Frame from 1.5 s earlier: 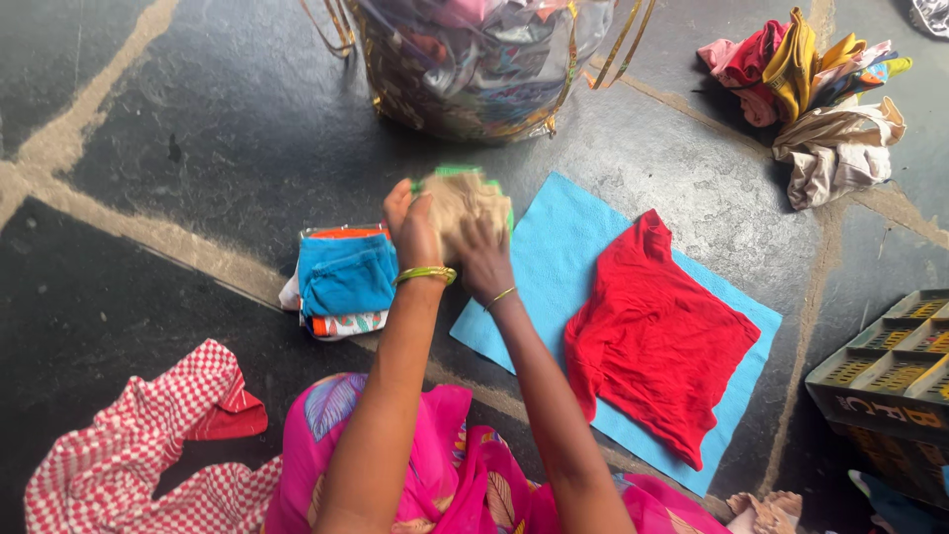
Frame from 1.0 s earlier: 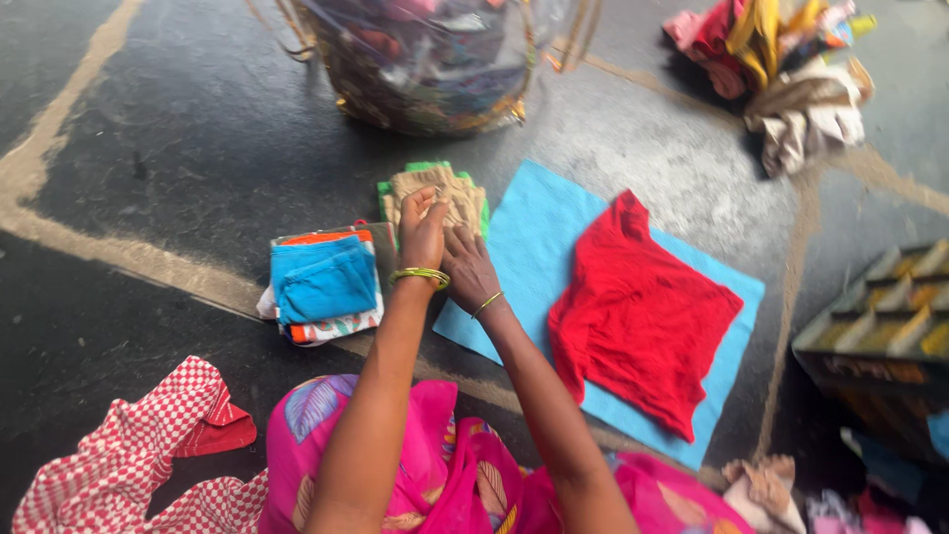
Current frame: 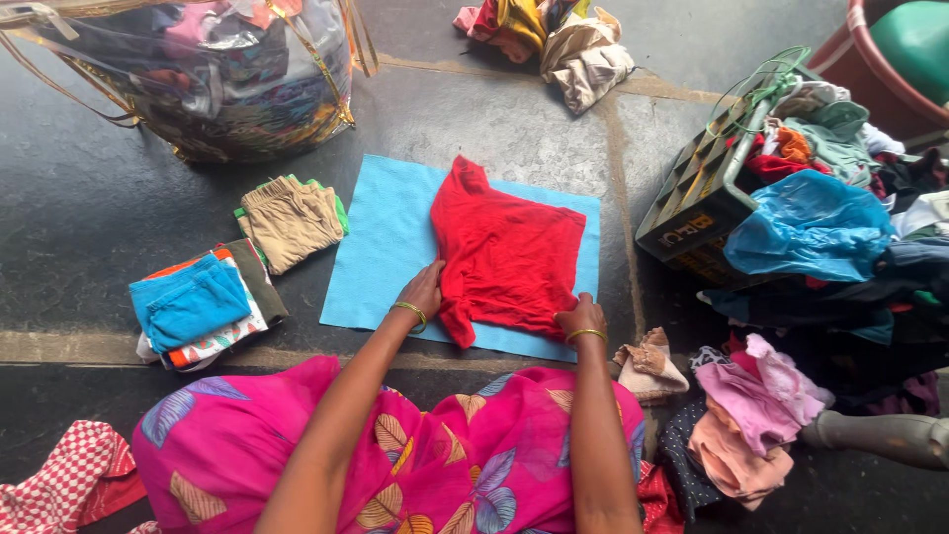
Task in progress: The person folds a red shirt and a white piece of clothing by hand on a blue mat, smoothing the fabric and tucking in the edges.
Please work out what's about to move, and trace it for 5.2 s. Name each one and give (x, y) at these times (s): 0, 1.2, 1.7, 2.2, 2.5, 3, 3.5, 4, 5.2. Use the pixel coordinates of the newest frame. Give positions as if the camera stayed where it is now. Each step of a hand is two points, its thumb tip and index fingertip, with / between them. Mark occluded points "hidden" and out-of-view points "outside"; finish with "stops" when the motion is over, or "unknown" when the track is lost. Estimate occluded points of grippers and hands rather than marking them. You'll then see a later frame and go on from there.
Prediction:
red shirt: (507, 258) (492, 261) (493, 240) (491, 287) (462, 184) (467, 229) (467, 245) (465, 245) (461, 221)
left hand: (434, 284)/(442, 254) (435, 319)/(418, 321) (392, 236)/(395, 244) (377, 180)/(372, 170) (358, 111)/(355, 105) (397, 282)/(395, 276) (393, 306)/(388, 297) (394, 314)/(383, 297) (392, 260)/(382, 254)
right hand: (560, 316)/(584, 297) (561, 312)/(565, 315) (609, 259)/(604, 257) (594, 255)/(626, 203) (610, 163)/(648, 133) (557, 284)/(554, 278) (544, 294)/(553, 300) (539, 308)/(552, 309) (566, 256)/(569, 254)

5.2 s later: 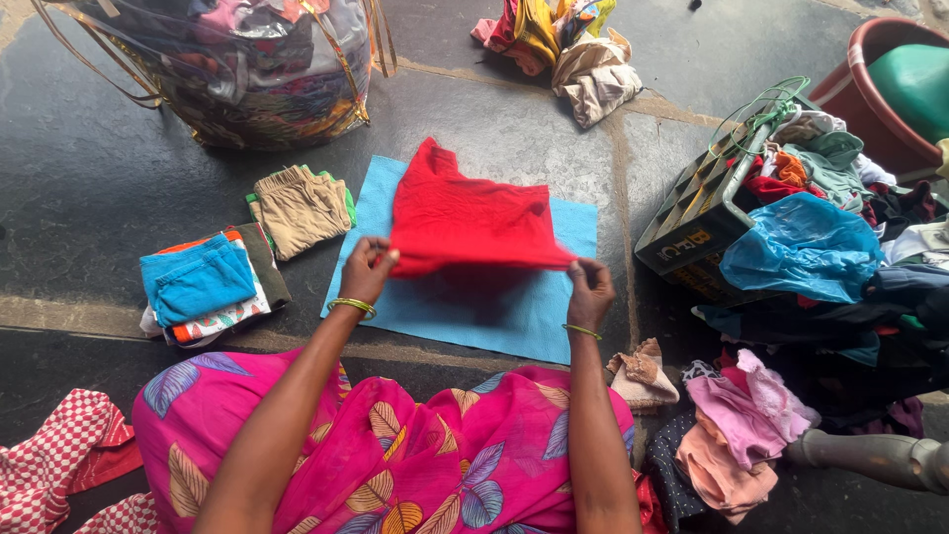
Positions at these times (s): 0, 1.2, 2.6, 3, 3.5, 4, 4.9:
red shirt: (470, 223) (461, 260) stops
left hand: (399, 256)/(390, 249) (439, 295)/(433, 262) (443, 292)/(435, 257) (434, 230)/(426, 219) (437, 168)/(425, 166) (446, 164)/(443, 162) (413, 173)/(404, 160)
right hand: (571, 264)/(574, 262) (445, 278)/(455, 250) (506, 230)/(524, 208) (514, 231)/(534, 212) stops

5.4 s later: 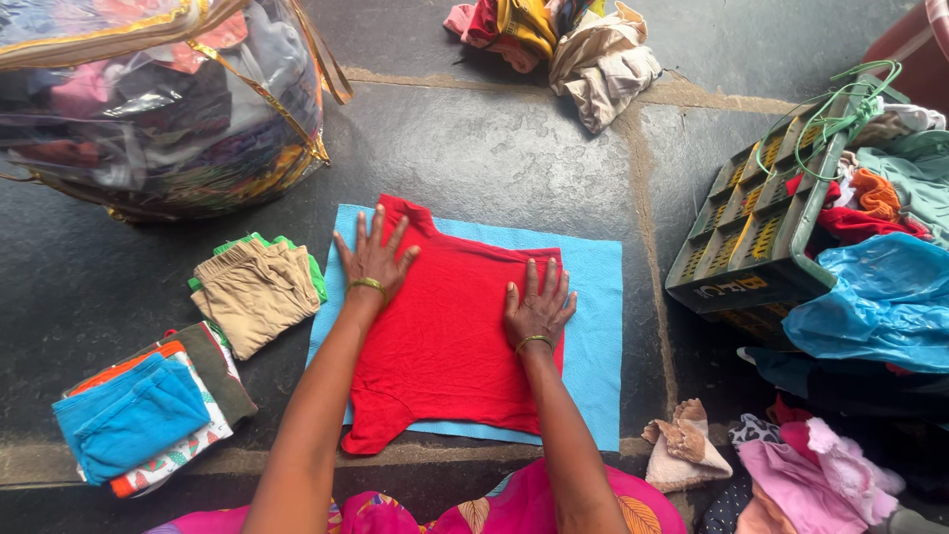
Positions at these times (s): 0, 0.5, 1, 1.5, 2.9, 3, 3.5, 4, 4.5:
left hand: (418, 247)/(404, 214) (440, 276)/(425, 236) (450, 245)/(418, 203) (462, 290)/(449, 247) (352, 407)/(344, 392) (363, 421)/(345, 399) (352, 425)/(337, 427) (406, 382)/(395, 341) (409, 395)/(393, 349)
right hand: (511, 286)/(534, 260) (512, 286)/(535, 259) (509, 286)/(533, 260) (509, 286)/(540, 259) (400, 365)/(419, 326) (386, 391)/(400, 351) (400, 394)/(404, 359) (418, 382)/(432, 344) (447, 370)/(477, 335)

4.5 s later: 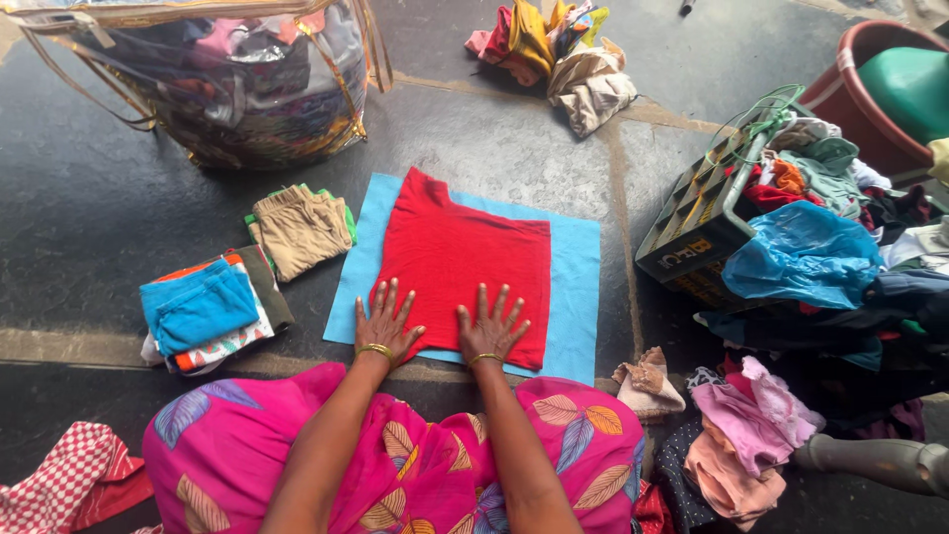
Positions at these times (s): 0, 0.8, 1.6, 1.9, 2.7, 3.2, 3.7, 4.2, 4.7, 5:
red shirt: (463, 276) (463, 276) (461, 272) (461, 276) (465, 271) (469, 255) (470, 252) (461, 277) stops
left hand: (423, 328)/(412, 290) (425, 327)/(431, 295) (424, 326)/(419, 296) (393, 326)/(366, 312) (390, 326)/(375, 331) (404, 288)/(386, 263) (397, 287)/(379, 281) (381, 322)/(369, 318) (399, 310)/(378, 304) (391, 295)/(373, 285)
right hand: (457, 309)/(483, 283) (430, 316)/(439, 287) (495, 302)/(518, 282) (542, 303)/(548, 299) (537, 333)/(540, 336) (552, 306)/(555, 299) (540, 310)/(547, 316) (542, 331)/(545, 336) (539, 320)/(546, 304) (533, 318)/(535, 313)

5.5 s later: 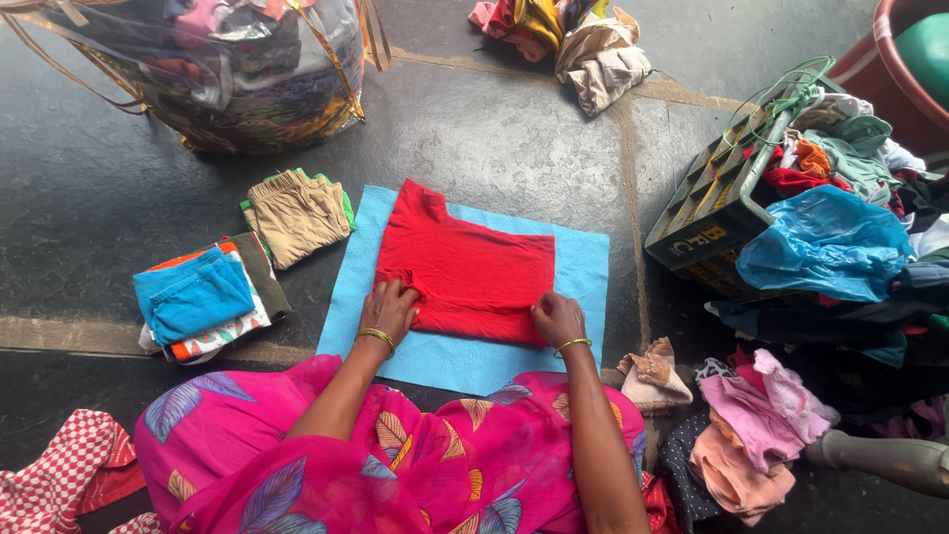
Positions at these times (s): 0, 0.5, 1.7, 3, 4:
left hand: (416, 314)/(415, 295) (412, 315)/(413, 280) (437, 344)/(433, 300) (371, 285)/(373, 270) (416, 203)/(399, 180)
right hand: (533, 306)/(541, 307) (536, 305)/(554, 301) (487, 301)/(523, 287) (359, 418)/(319, 404) (552, 245)/(553, 226)

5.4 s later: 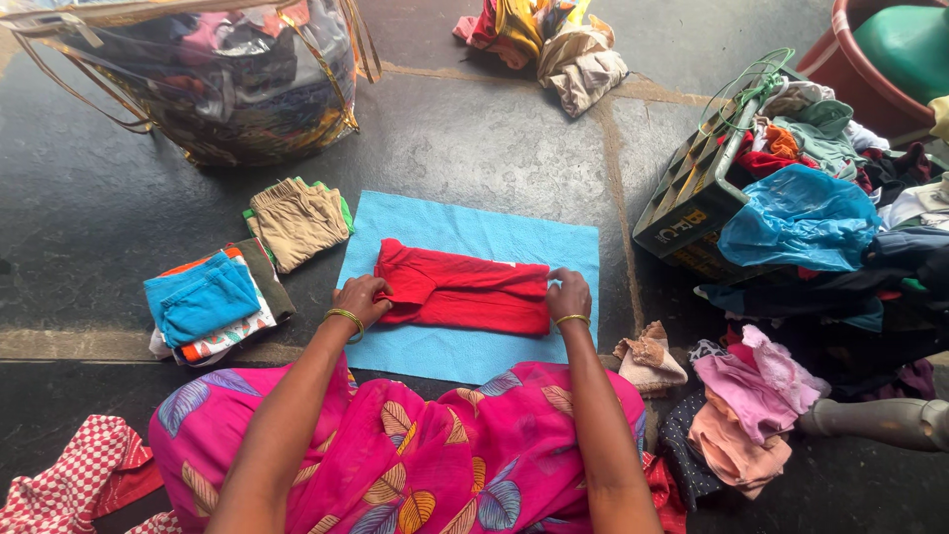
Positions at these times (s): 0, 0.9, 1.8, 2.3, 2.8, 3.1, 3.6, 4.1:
left hand: (389, 306)/(386, 295) (394, 293)/(389, 288) (398, 307)/(387, 302) (423, 310)/(423, 272) (426, 310)/(426, 274) (418, 305)/(415, 274) (401, 274)/(400, 254) (406, 263)/(392, 230)
right hand: (557, 287)/(550, 279) (548, 271)/(552, 274) (553, 283)/(557, 280) (457, 299)/(475, 269) (478, 296)/(505, 266) (516, 287)/(548, 273) (494, 291)/(516, 267) (489, 293)/(514, 267)

